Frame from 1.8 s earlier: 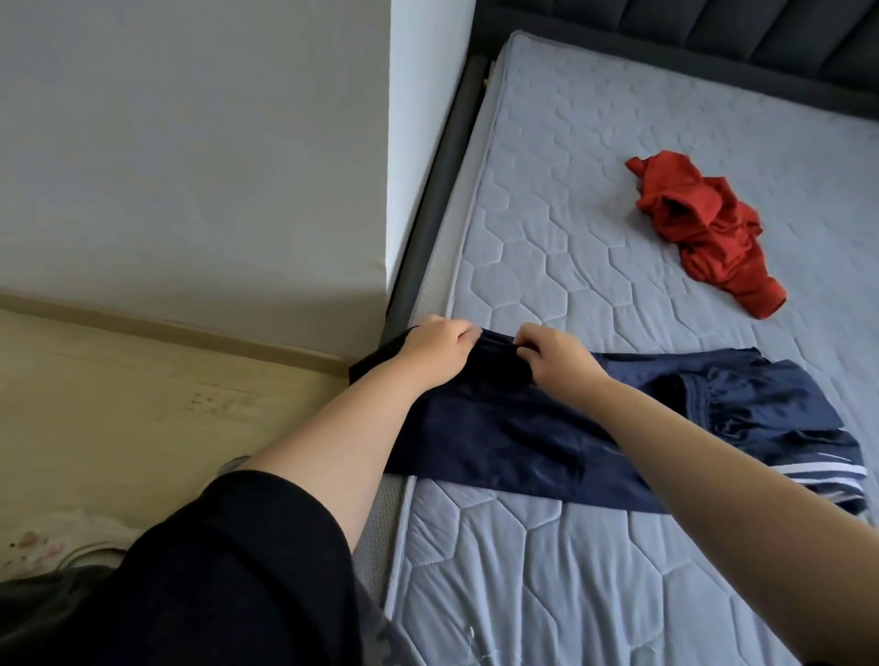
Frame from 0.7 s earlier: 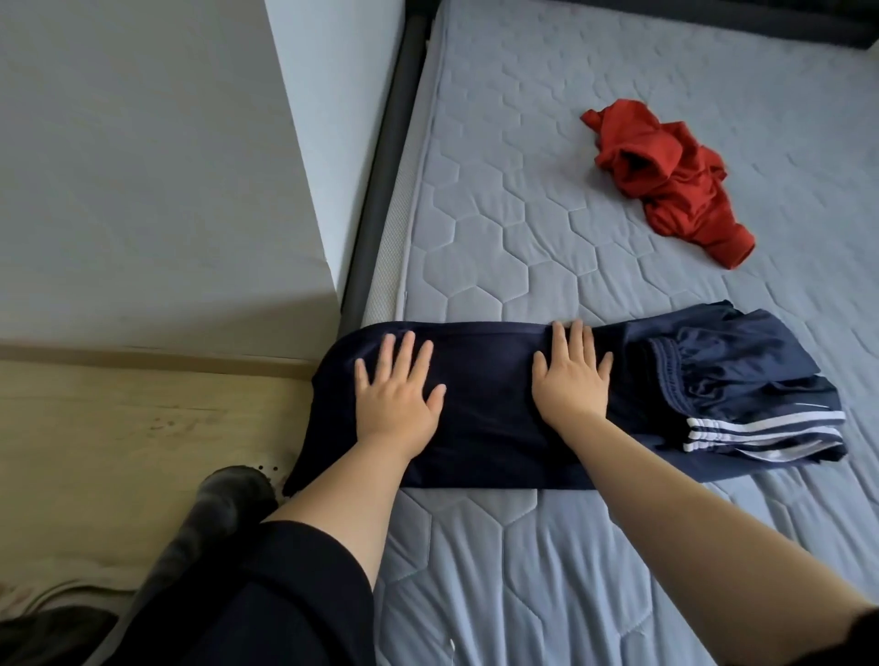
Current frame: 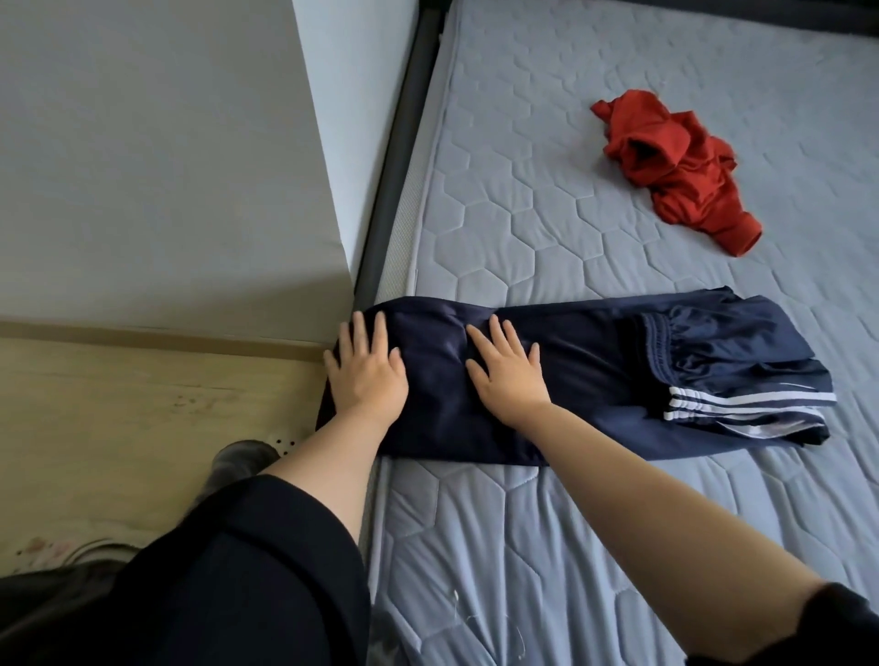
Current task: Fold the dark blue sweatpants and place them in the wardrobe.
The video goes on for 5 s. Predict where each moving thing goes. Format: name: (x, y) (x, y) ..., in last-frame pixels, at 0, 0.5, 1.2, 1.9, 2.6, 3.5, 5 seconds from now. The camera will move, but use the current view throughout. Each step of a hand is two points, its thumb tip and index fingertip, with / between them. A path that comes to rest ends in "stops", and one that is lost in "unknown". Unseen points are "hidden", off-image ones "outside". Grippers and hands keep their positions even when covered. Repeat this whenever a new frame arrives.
dark blue sweatpants with white stripes: (570, 378) (570, 378) (582, 372) (601, 371) (523, 361) (577, 379) (539, 378)
left hand: (393, 347)/(374, 311) (567, 405)/(564, 361) (564, 405)/(567, 365) (672, 420)/(664, 389) (475, 388)/(467, 369) (522, 424)/(542, 417) (536, 438)/(523, 436)
right hand: (469, 358)/(472, 323) (715, 346)/(746, 333) (753, 368)/(782, 381) (810, 309)/(819, 312) (599, 353)/(603, 374) (696, 435)/(678, 416) (617, 331)/(594, 317)

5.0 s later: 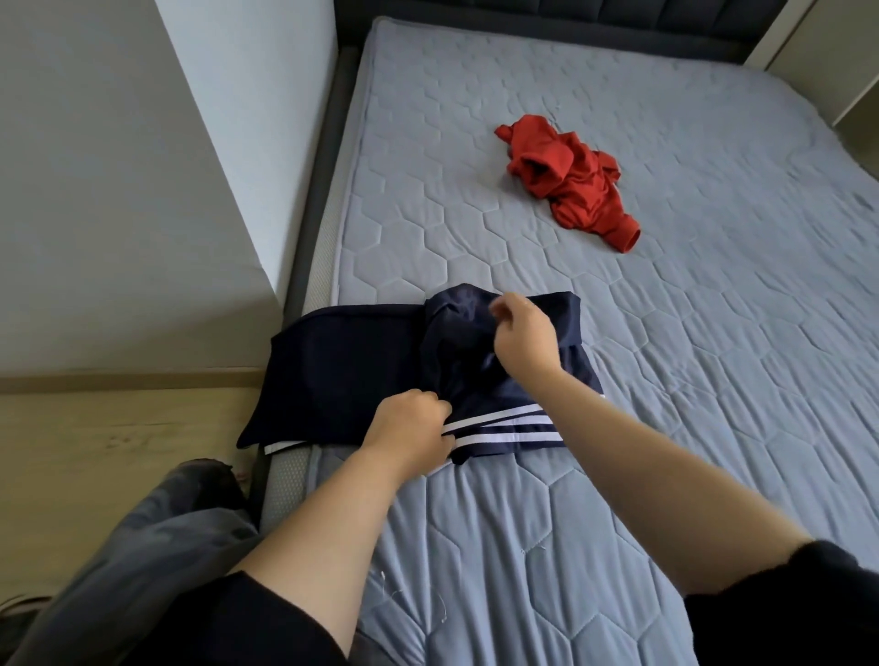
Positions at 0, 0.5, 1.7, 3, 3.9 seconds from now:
dark blue sweatpants with white stripes: (446, 371) (464, 368) (456, 368) (496, 355) (403, 377)
left hand: (449, 425)/(437, 424) (446, 414)/(437, 400) (572, 404)/(575, 402) (502, 446)/(501, 382) (342, 380)/(303, 376)
right hand: (510, 323)/(491, 313) (580, 392)/(560, 366) (564, 321)/(557, 321) (611, 343)/(617, 335) (456, 345)/(472, 359)

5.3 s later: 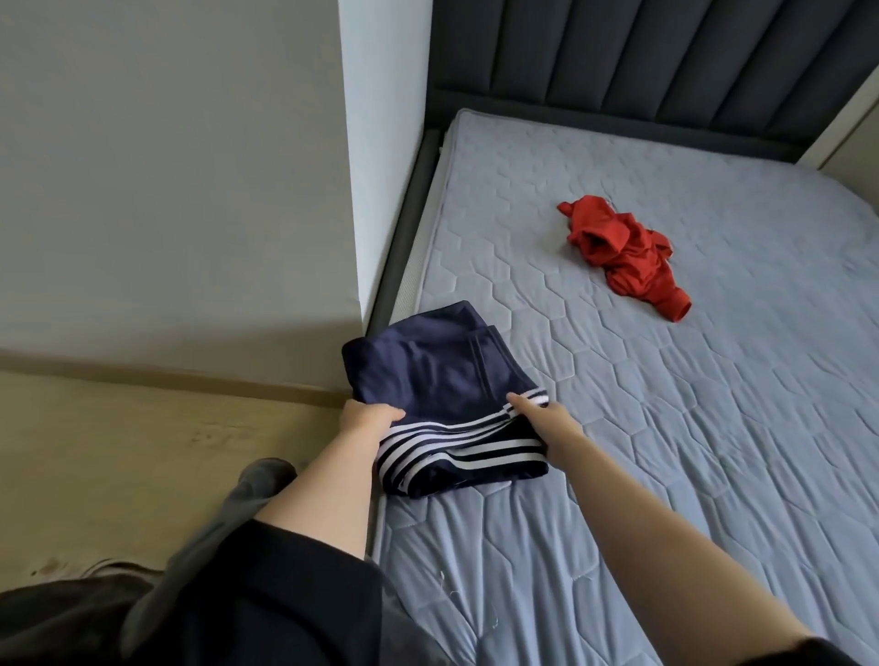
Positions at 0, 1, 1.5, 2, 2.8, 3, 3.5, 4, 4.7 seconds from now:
dark blue sweatpants with white stripes: (442, 398) (427, 383) (428, 387) (423, 402) (434, 412) (437, 411) (438, 405) (430, 377) (440, 407)
left hand: (404, 414)/(376, 410) (488, 397)/(474, 416) (490, 434)/(468, 394) (296, 367)/(298, 366) (331, 377)/(332, 365) (344, 381)/(349, 374) (358, 380)/(368, 375) (461, 406)/(471, 376) (449, 474)/(437, 405)
right hand: (502, 402)/(511, 410) (531, 426)/(522, 430) (513, 390)/(504, 399) (509, 439)/(489, 400) (483, 521)/(501, 448) (516, 484)/(509, 447) (532, 455)/(520, 447) (545, 420)/(531, 403) (481, 405)/(490, 403)

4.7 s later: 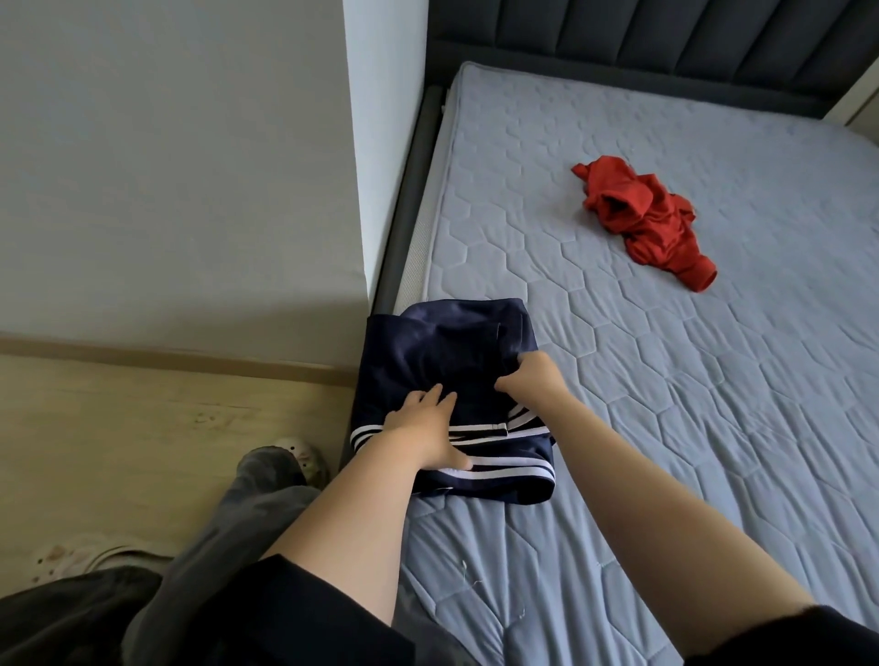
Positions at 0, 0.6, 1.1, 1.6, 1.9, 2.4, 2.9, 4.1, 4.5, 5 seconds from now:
dark blue sweatpants with white stripes: (456, 387) (468, 387) (475, 368) (229, 276) outside outside hidden hidden hidden hidden
left hand: (469, 458)/(453, 385) (493, 443)/(470, 388) (508, 400)/(461, 341) (231, 313)/(156, 229) outside unknown
right hand: (500, 385)/(510, 383) (502, 372)/(510, 396) (489, 356)/(496, 343) (190, 244)/(200, 223) outside outside unknown

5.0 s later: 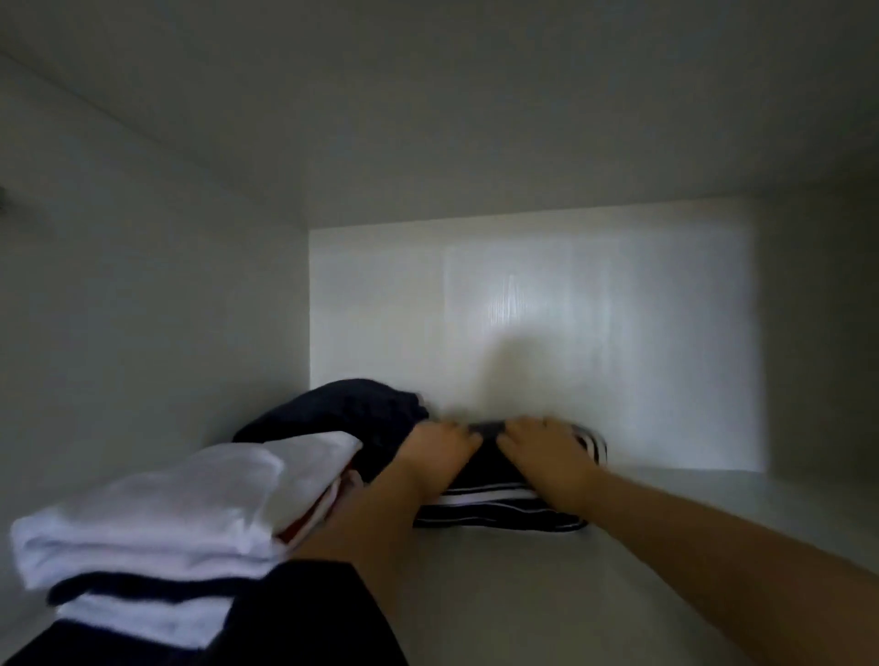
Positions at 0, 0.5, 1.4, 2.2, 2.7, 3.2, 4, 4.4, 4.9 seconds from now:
dark blue sweatpants with white stripes: (492, 478) (497, 458) (512, 459) (512, 459) (512, 459) hidden hidden hidden hidden
left hand: (458, 449)/(467, 435) (453, 395)/(452, 400) (473, 436)/(469, 396) unknown
right hand: (525, 467)/(505, 436) (500, 390)/(507, 410) (514, 434)/(513, 381) unknown

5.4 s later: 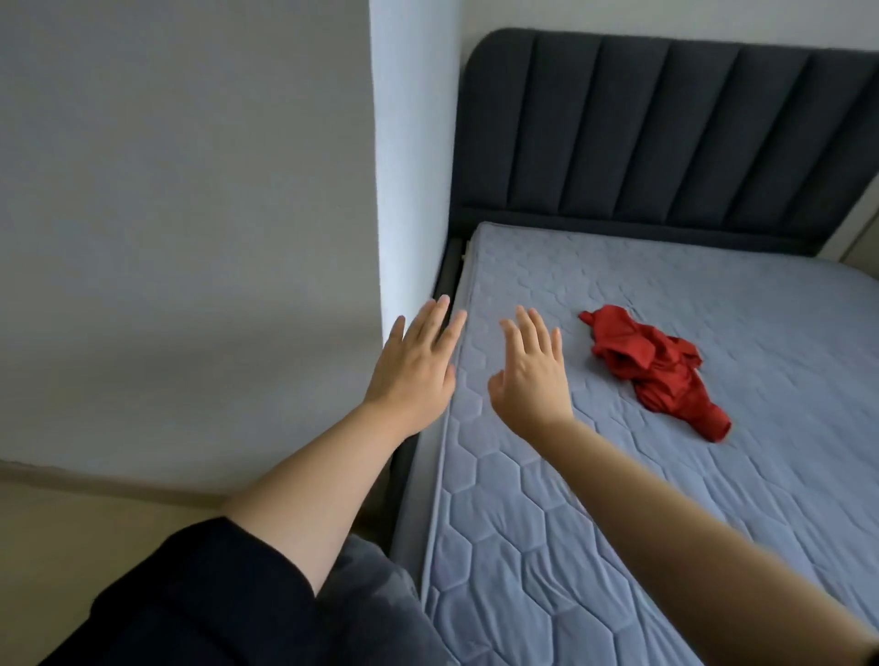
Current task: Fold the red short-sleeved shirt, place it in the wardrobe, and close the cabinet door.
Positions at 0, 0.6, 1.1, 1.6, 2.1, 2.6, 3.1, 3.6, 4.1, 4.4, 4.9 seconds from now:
red shirt: (655, 367) (655, 367) (648, 364) (626, 380) (593, 414) (487, 437) (194, 433) outside outside (8, 458) outside
left hand: (449, 357)/(456, 301) (535, 418)/(531, 377) (559, 465)/(541, 415) (542, 460)/(535, 420) (539, 499)/(521, 435) (466, 394)/(456, 370) (48, 265)/(62, 249) outside outside outside outside
right hand: (506, 368)/(505, 316) (585, 424)/(600, 396) (636, 406)/(664, 385) (604, 433)/(607, 430) (558, 451)/(566, 461) (479, 349)/(479, 357) (110, 269)/(99, 245) outside outside (39, 254)/outside outside

